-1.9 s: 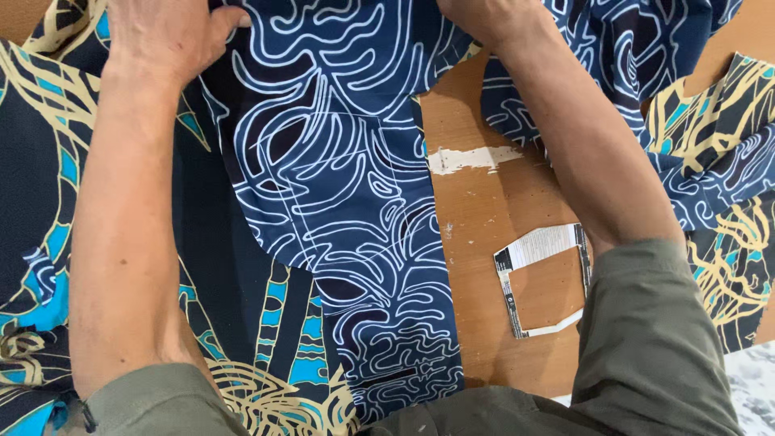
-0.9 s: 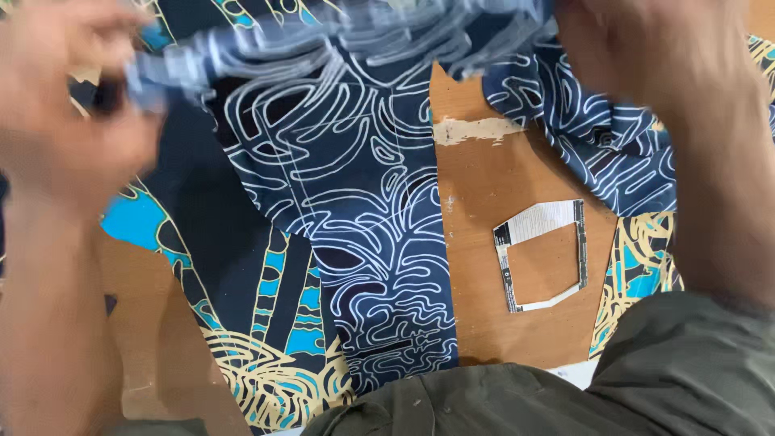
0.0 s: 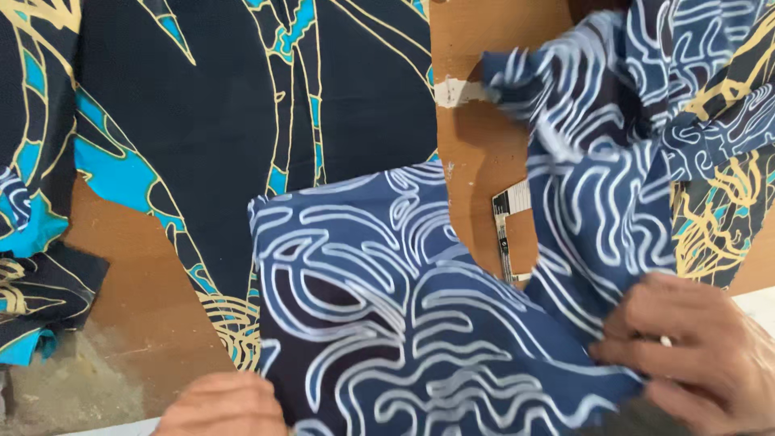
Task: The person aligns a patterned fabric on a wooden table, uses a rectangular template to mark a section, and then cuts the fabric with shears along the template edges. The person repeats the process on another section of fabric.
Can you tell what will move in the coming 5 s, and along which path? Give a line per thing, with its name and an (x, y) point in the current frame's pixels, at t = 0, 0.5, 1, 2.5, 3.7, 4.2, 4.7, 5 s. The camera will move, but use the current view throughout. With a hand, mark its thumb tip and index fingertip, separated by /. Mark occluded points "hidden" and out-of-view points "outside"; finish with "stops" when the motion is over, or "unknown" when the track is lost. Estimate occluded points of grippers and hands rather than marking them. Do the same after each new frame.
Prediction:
blue fabric with white swirls: (484, 303) (494, 313) (488, 271) (430, 21) (436, 59) (416, 59) (401, 76) (456, 160)
left hand: outside/(269, 422) outside/(258, 435) (249, 394)/(251, 375) (241, 32)/(241, 27) (257, 100)/(253, 101) outside (185, 5)/outside (300, 276)/(314, 263)
right hand: (643, 387)/(602, 349) (656, 423)/(615, 383) (661, 338)/(612, 289) outside (470, 66)/(440, 15) outside (483, 23)/(481, 2) (497, 233)/(469, 214)

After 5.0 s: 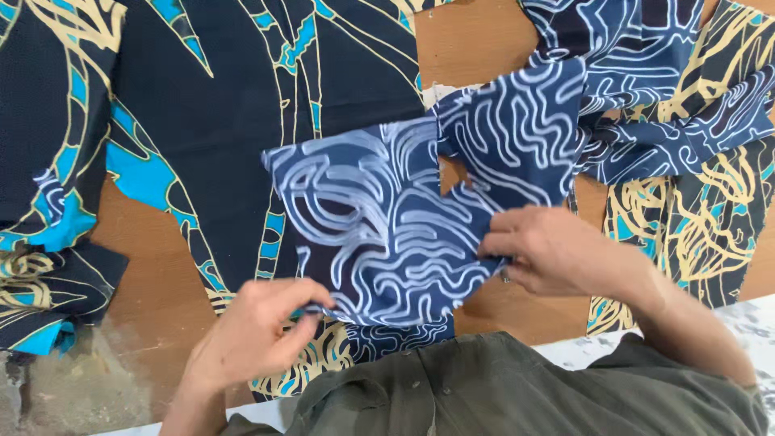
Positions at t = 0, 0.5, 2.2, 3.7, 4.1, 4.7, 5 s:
blue fabric with white swirls: (466, 200) (471, 206) (443, 240) (466, 221) (458, 228) (444, 239) (444, 239)
cardboard pocket template frame: (529, 230) (529, 230) (529, 230) (529, 230) (529, 230) (506, 271) (539, 319)
left hand: (311, 316)/(326, 303) (322, 336)/(331, 327) (340, 344)/(337, 330) (606, 191)/(634, 168) unknown
right hand: (511, 271)/(481, 251) (510, 293)/(486, 280) (558, 241)/(569, 239) (709, 233)/(715, 230) (683, 215)/(691, 211) (531, 262)/(542, 262) (566, 328)/(574, 325)

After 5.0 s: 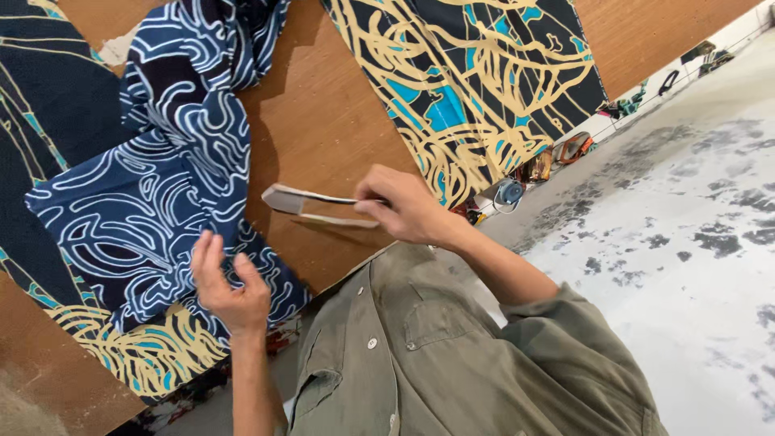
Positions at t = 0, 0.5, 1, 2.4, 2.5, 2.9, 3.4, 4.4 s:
cardboard pocket template frame: (321, 206) (191, 132) outside (15, 29) (17, 28) outside outside outside
left hand: (233, 254)/(212, 237) (229, 246)/(208, 226) outside outside/(17, 82) outside/(9, 85) outside outside outside
right hand: (363, 205)/(367, 197) (342, 109)/(345, 115) unknown

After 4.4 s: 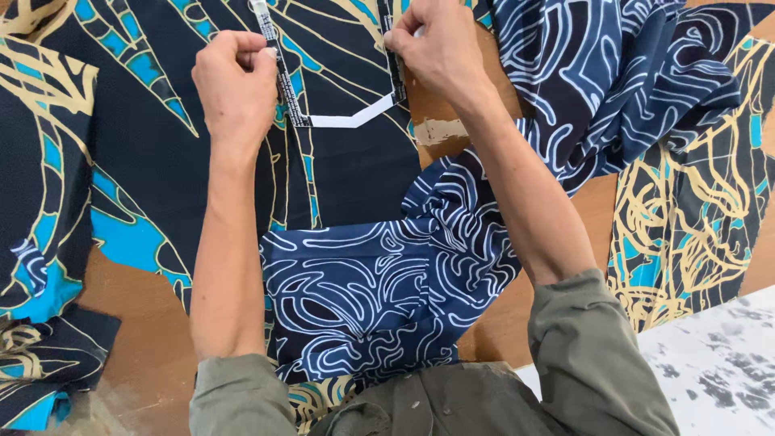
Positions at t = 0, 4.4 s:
cardboard pocket template frame: (337, 51) (349, 37)
left hand: (265, 49)/(261, 43) outside
right hand: (388, 33)/(400, 34) outside

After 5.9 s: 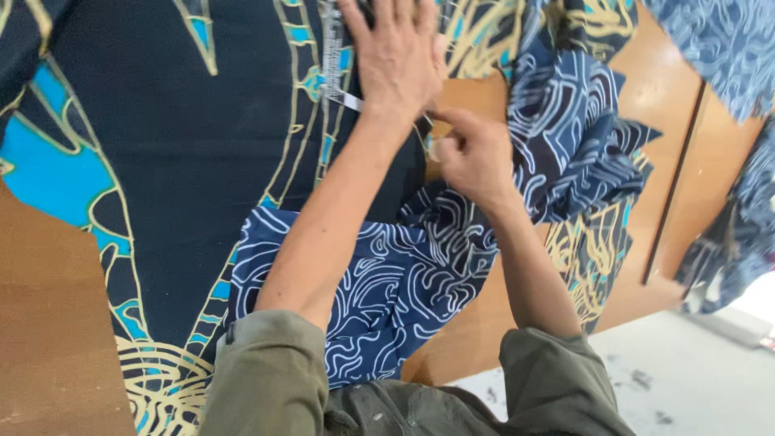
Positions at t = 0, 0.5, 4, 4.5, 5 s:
cardboard pocket template frame: (363, 51) (363, 51) (363, 51) (363, 51) (394, 5)
round white tailor's chalk: (432, 147) (421, 132) hidden (470, 43) (538, 225)
right hand: (455, 133)/(437, 108) (419, 131)/(411, 113) unknown

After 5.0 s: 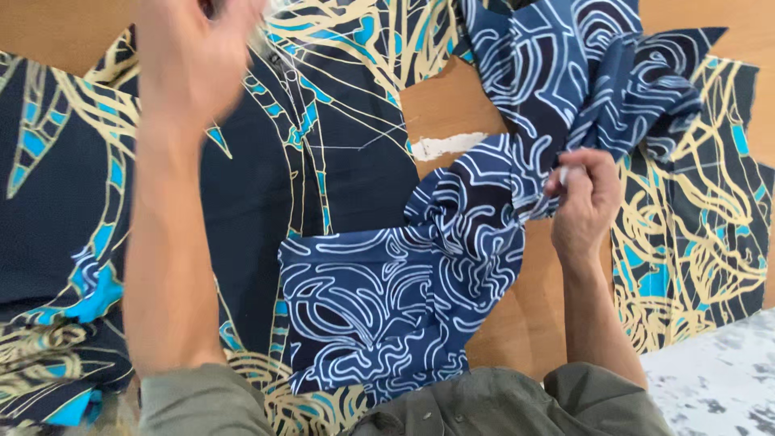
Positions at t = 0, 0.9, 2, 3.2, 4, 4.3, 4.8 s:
cardboard pocket template frame: (285, 42) (486, 287) (528, 310) (522, 301) stops
round white tailor's chalk: (564, 177) hidden (577, 284) (577, 284) (577, 284) (577, 284) hidden
black-handled fabric shears: hidden hidden outside (460, 187) (423, 155) (418, 140) (412, 116)
left hand: (246, 4)/(240, 19) (440, 300)/(429, 270) outside (394, 149)/(382, 155) (347, 101)/(332, 53) (358, 98)/(334, 51) (358, 100)/(334, 55)
right hand: (575, 168)/(564, 160) (525, 281)/(544, 272) (481, 315)/(489, 302) (477, 246)/(475, 242) (420, 207)/(427, 218) (412, 189)/(421, 202) (403, 156)/(416, 171)

